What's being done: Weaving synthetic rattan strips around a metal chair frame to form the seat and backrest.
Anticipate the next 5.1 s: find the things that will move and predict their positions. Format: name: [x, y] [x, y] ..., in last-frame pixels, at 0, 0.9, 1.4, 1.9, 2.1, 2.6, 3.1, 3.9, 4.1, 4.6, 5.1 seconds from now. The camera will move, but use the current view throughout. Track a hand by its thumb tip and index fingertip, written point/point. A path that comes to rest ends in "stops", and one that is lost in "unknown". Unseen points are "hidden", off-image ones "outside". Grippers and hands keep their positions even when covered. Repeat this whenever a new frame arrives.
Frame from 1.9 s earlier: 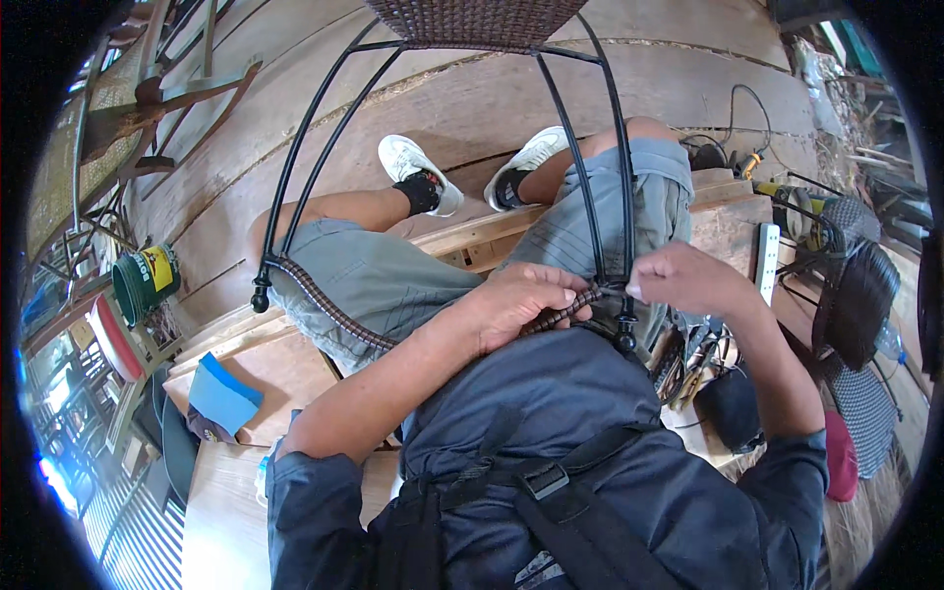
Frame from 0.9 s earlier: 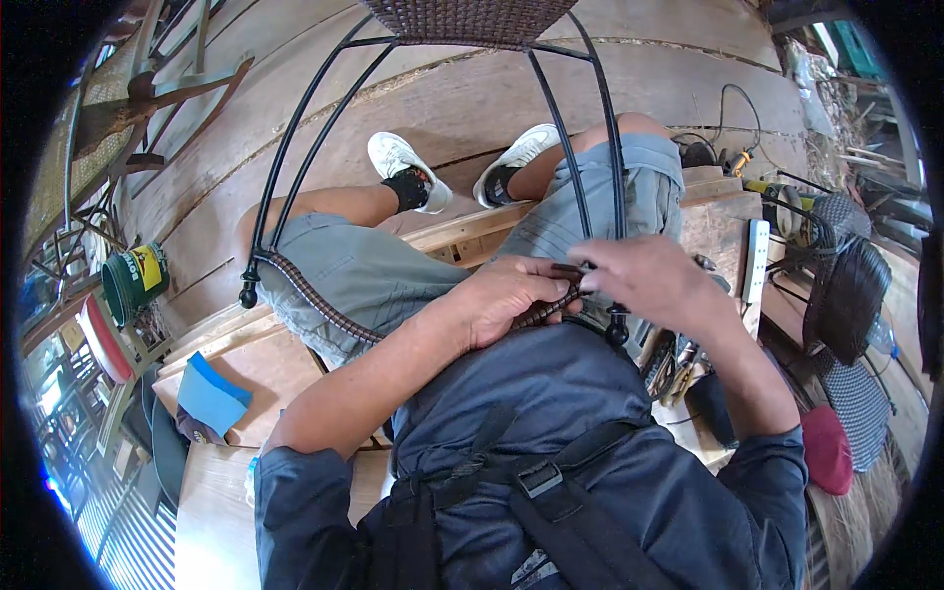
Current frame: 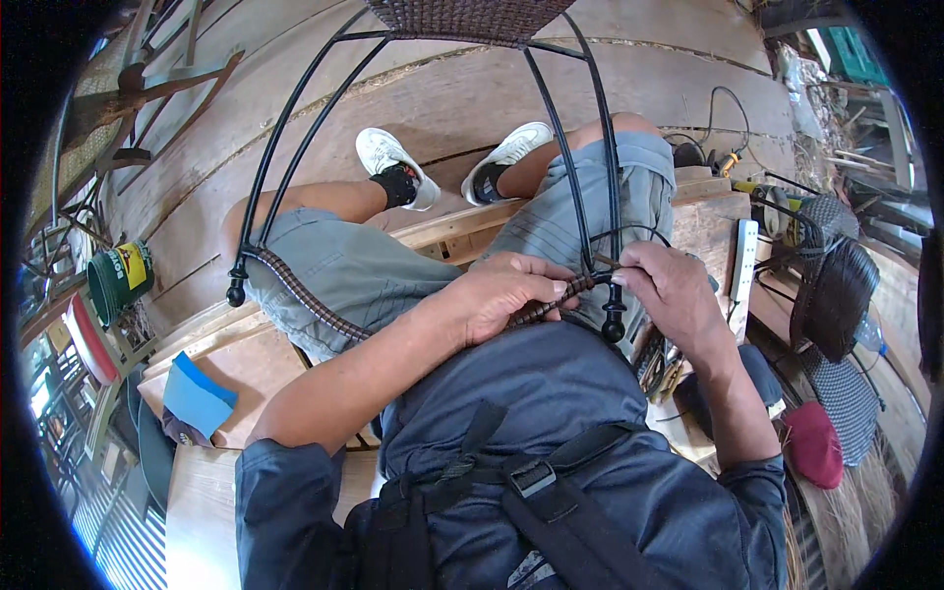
black metal chair with woven brown seat: [459, 31] [468, 33] [466, 33] [465, 35] [469, 36] [469, 33] [471, 33] stops
brown synthetic rattan strip: [627, 229] [620, 210] [609, 211] [591, 229] [597, 220] [592, 221] stops
left hand: [565, 288]/[575, 283] [557, 286]/[570, 281] [558, 292]/[574, 280] [554, 297]/[572, 284] [555, 295]/[571, 283] [556, 292]/[569, 283] [555, 301]/[560, 283] [560, 301]/[564, 289] [563, 299]/[564, 288] [555, 305]/[565, 287] [555, 304]/[561, 292]
right hand: [625, 275]/[629, 266] [605, 280]/[599, 272] [625, 283]/[604, 274] [612, 284]/[612, 278] [597, 281]/[598, 272] [630, 289]/[636, 273] [623, 285]/[637, 283] [618, 289]/[628, 283] [606, 287]/[614, 280] [612, 286]/[622, 282] [603, 296]/[610, 286]

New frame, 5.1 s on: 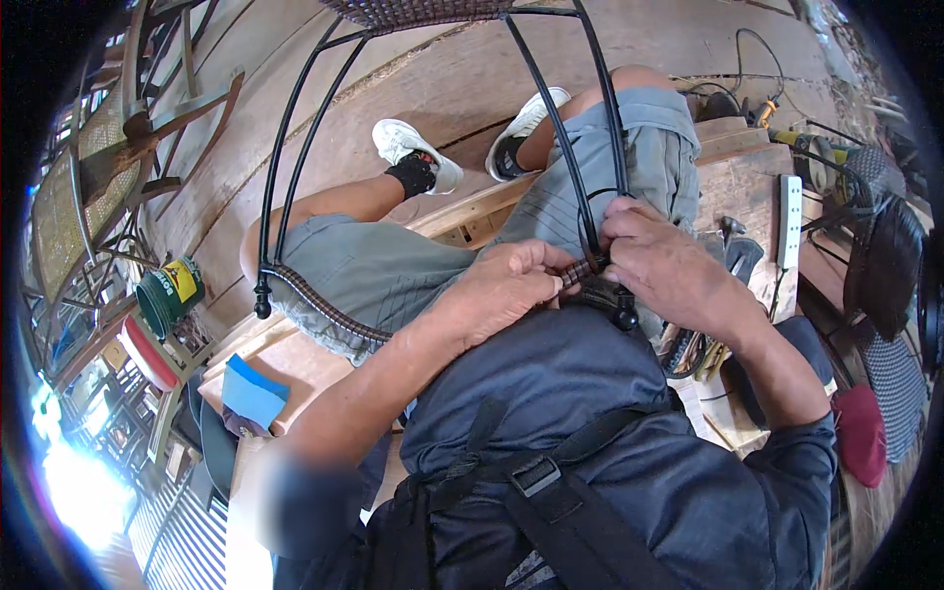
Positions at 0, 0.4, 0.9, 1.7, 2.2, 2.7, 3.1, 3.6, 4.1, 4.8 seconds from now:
black metal chair with woven brown seat: [434, 16] [435, 16] [439, 15] [449, 8] outside outside outside outside outside [421, 13]
brown synthetic rattan strip: [590, 199] [584, 199] [582, 201] [574, 202] [589, 200] [598, 203] [598, 209] [583, 217] [611, 244] [590, 271]
left hand: [563, 290]/[575, 275] [560, 288]/[575, 271] [559, 296]/[577, 274] [563, 297]/[578, 271] [581, 291]/[602, 258] [563, 286]/[573, 261] [570, 283]/[579, 286] [594, 296]/[572, 280] [592, 295]/[569, 287] [545, 323]/[517, 321]
right hand: [616, 279]/[624, 267] [607, 277]/[619, 264] [614, 278]/[624, 265] [630, 249]/[636, 236] [644, 235]/[643, 224] [660, 260]/[661, 250] [649, 248]/[647, 239] [628, 256]/[631, 241] [654, 280]/[665, 254] [631, 279]/[639, 263]

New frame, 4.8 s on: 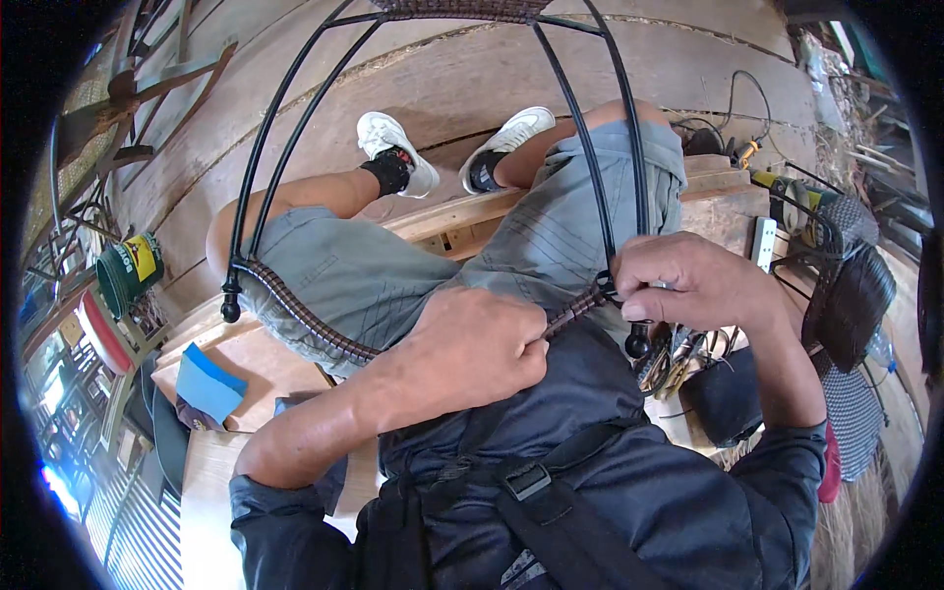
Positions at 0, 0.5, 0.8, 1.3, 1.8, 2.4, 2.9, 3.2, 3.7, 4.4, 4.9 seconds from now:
black metal chair with woven brown seat: [457, 12] [452, 14] [464, 13] [459, 9] [463, 10] [460, 7] [457, 7] [460, 5] outside outside outside
brown synthetic rattan strip: [584, 299] [618, 285] [619, 286] [617, 273] [613, 280] [619, 276] [626, 266] [645, 250] [673, 239] [521, 341] [473, 403]
left hand: [535, 345]/[507, 342] [607, 292]/[587, 284] [615, 303]/[590, 298] [610, 282]/[589, 293] [610, 303]/[592, 315] [613, 298]/[587, 314] [625, 248]/[623, 275] [628, 241]/[626, 266] [634, 244]/[613, 268] [639, 230]/[629, 256] [531, 364]/[552, 296]
right hand: [625, 311]/[632, 295] [641, 291]/[657, 280] [635, 282]/[632, 285] [628, 249]/[627, 263] [634, 276]/[622, 272] [639, 261]/[636, 268] [644, 265]/[648, 268] [669, 262]/[670, 248] [486, 329]/[507, 305] [253, 450]/[269, 421] [614, 316]/[609, 271]

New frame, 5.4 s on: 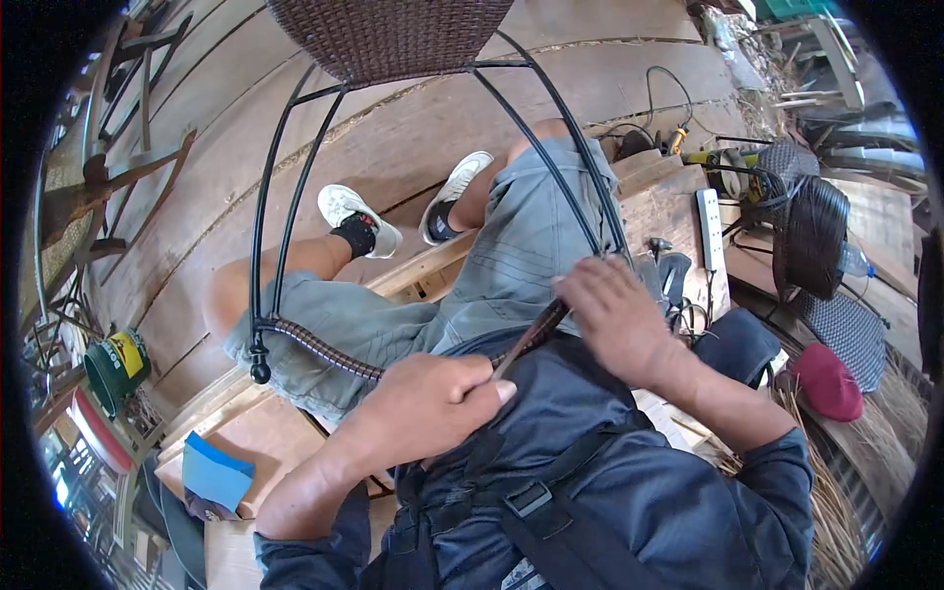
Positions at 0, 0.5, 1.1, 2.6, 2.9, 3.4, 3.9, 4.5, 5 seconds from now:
brown synthetic rattan strip: [512, 357] [511, 321] [488, 328] [507, 298] [527, 328] [522, 334] [535, 292] hidden hidden
large black-handled scissors: [638, 337] [638, 337] [638, 337] [642, 365] [632, 354] [568, 357] [629, 367] [643, 334] [680, 337]
left hand: [500, 393]/[467, 402] [502, 366]/[486, 376] [411, 397]/[417, 408] [429, 317]/[423, 334] [493, 359]/[488, 370] [485, 352]/[495, 338] [525, 299]/[515, 287] [265, 322]/[267, 309] [523, 299]/[518, 278]
right hand: [578, 310]/[559, 274] [543, 301]/[527, 275] [626, 252]/[621, 219] [619, 348]/[607, 363] [597, 303]/[602, 355] [555, 383]/[570, 338] [619, 338]/[607, 368] [651, 296]/[637, 313] [689, 288]/[667, 303]

